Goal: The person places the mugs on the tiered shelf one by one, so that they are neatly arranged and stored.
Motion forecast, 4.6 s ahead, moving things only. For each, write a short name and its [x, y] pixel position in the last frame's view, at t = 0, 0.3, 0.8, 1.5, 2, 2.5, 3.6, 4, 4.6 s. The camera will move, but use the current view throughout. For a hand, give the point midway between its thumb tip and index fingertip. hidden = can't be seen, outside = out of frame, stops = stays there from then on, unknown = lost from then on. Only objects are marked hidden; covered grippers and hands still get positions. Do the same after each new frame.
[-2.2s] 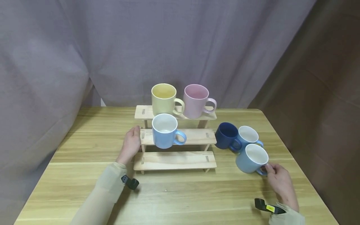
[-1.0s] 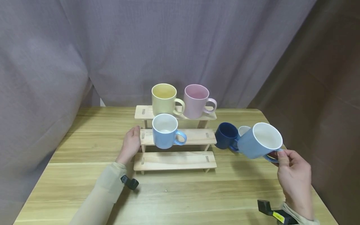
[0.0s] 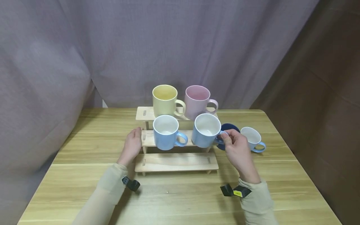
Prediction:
light blue mug: [206, 130] [201, 131] stops
dark blue mug: [227, 133] [227, 133] [227, 133] [227, 133] [227, 133] [227, 133] [227, 137] [229, 141] [241, 147]
right hand: [227, 134] [221, 134] [217, 131] [237, 131] [260, 144] [253, 145] [239, 145] [244, 148] [259, 156]

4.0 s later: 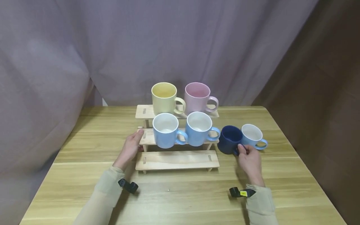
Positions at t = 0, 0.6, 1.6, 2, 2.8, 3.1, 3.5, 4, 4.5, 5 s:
dark blue mug: [230, 139] [242, 145] [188, 158] [173, 161] [171, 159] stops
right hand: [245, 146] [260, 154] [210, 162] [195, 163] [191, 160] [190, 159] [190, 158] [222, 143] [274, 138] [268, 142]

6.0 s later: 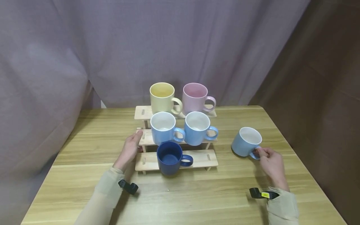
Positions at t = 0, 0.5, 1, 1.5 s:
light blue mug: [246, 142] [249, 143] [236, 150] [214, 155]
right hand: [263, 149] [267, 150] [256, 154] [236, 157]

